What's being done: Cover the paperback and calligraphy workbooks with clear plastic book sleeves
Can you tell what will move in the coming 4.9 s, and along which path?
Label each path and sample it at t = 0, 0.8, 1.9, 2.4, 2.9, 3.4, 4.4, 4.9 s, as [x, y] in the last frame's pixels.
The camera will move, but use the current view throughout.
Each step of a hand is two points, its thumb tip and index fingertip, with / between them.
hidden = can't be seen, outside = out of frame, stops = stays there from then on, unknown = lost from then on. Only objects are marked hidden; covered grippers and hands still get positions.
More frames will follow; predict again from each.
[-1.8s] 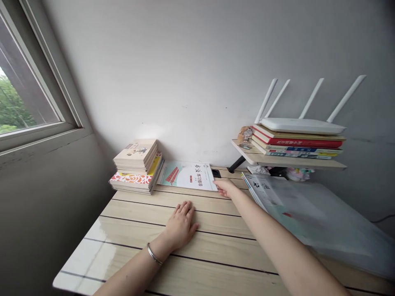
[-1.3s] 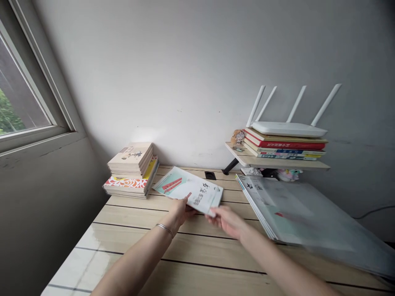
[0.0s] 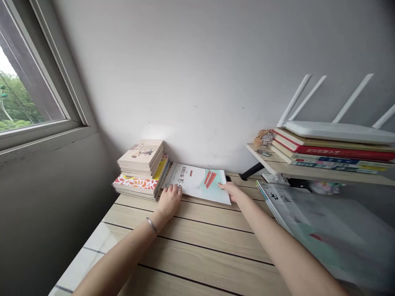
white and teal calligraphy workbook: [312, 226] [312, 226] [312, 226] [312, 226] [312, 226] [314, 223] [305, 228] [238, 240]
left hand: [177, 195]/[182, 189] [180, 194]/[180, 195] [177, 208]/[183, 202] [187, 215]/[187, 207] [188, 216]/[188, 208] [188, 215]/[188, 207] [190, 212]/[190, 210] [196, 210]/[199, 210]
right hand: [214, 181]/[216, 183] [205, 194]/[202, 192] [245, 211]/[238, 206] [301, 246]/[299, 239] [304, 245]/[302, 248] [314, 249]/[302, 246] [316, 225]/[306, 229] [221, 252]/[211, 248]

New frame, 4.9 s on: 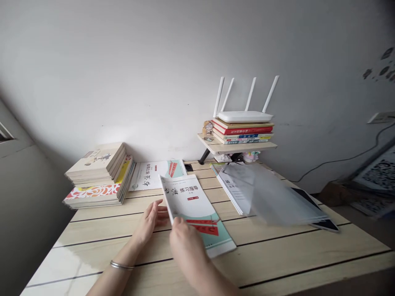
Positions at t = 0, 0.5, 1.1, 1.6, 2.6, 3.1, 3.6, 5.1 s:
white and teal calligraphy workbook: [194, 214] [175, 221] stops
stack of clear plastic sleeves: [278, 197] [278, 197] [278, 193] [278, 193] [250, 200] [249, 200] [246, 201] [249, 187]
left hand: [157, 201]/[163, 201] [151, 206]/[147, 195] [152, 207]/[148, 195] [154, 208]/[149, 198] [154, 209]/[153, 202] [155, 210]/[156, 203] [156, 208]/[157, 203] [146, 215]/[148, 204]
right hand: [181, 228]/[175, 229] [217, 195]/[212, 196] [240, 195]/[245, 194] [248, 196]/[245, 196] [243, 190]/[248, 186] [242, 201]/[255, 198] [248, 190]/[258, 196] [274, 196]/[264, 181]

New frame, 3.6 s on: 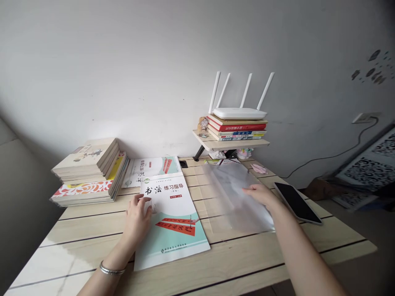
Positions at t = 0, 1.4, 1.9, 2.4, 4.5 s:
stack of clear plastic sleeves: [238, 197] [241, 183] [266, 180] [255, 189] [270, 185]
single clear plastic book sleeve: hidden [170, 192] [162, 187] [154, 183] [166, 191]
left hand: [149, 205]/[150, 200] [138, 212]/[141, 201] [132, 213]/[135, 204] [118, 208]/[120, 196] [146, 222]/[154, 224]
right hand: [240, 187]/[249, 192] [265, 192]/[256, 178] [308, 180]/[298, 168] [280, 196]/[276, 184] [258, 193]/[248, 198]

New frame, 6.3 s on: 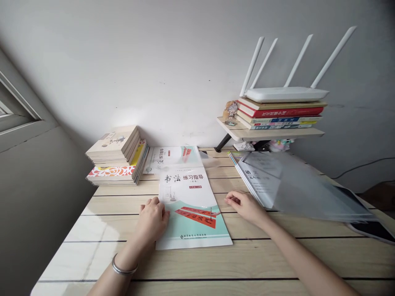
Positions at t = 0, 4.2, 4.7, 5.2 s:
white and teal calligraphy workbook: [190, 206] hidden hidden [242, 187]
single clear plastic book sleeve: [184, 184] [189, 215] [198, 208] [183, 200]
left hand: [164, 210]/[163, 216] [171, 200]/[162, 189] [163, 189]/[162, 189] [147, 186]/[142, 187]

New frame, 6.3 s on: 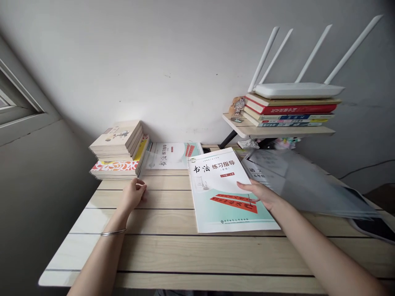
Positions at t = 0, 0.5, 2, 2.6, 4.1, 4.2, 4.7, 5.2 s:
right hand: [235, 182]/[235, 180] [235, 183]/[234, 182] [234, 184]/[233, 182] [232, 184]/[230, 183] [228, 187]/[236, 184] [229, 188]/[236, 183] [231, 187]/[233, 181] [232, 177]/[240, 179]

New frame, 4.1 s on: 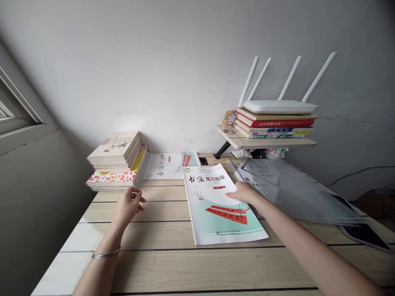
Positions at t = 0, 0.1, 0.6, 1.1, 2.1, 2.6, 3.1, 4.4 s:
white and teal calligraphy workbook: [218, 203] [219, 203] [219, 204] [219, 203] hidden hidden [199, 241] [202, 238]
single clear plastic book sleeve: [169, 206] [169, 206] [169, 206] [170, 207] [200, 175] [193, 180] [188, 184] [189, 177]
left hand: [143, 193]/[140, 194] [143, 193]/[140, 194] [142, 194]/[140, 195] [142, 194]/[140, 195] [182, 151]/[186, 153] [176, 158]/[179, 153] [151, 199]/[156, 197] [156, 191]/[159, 205]
right hand: [225, 197]/[232, 193] [226, 198]/[232, 193] [228, 197]/[230, 190] [228, 187]/[236, 189] unknown

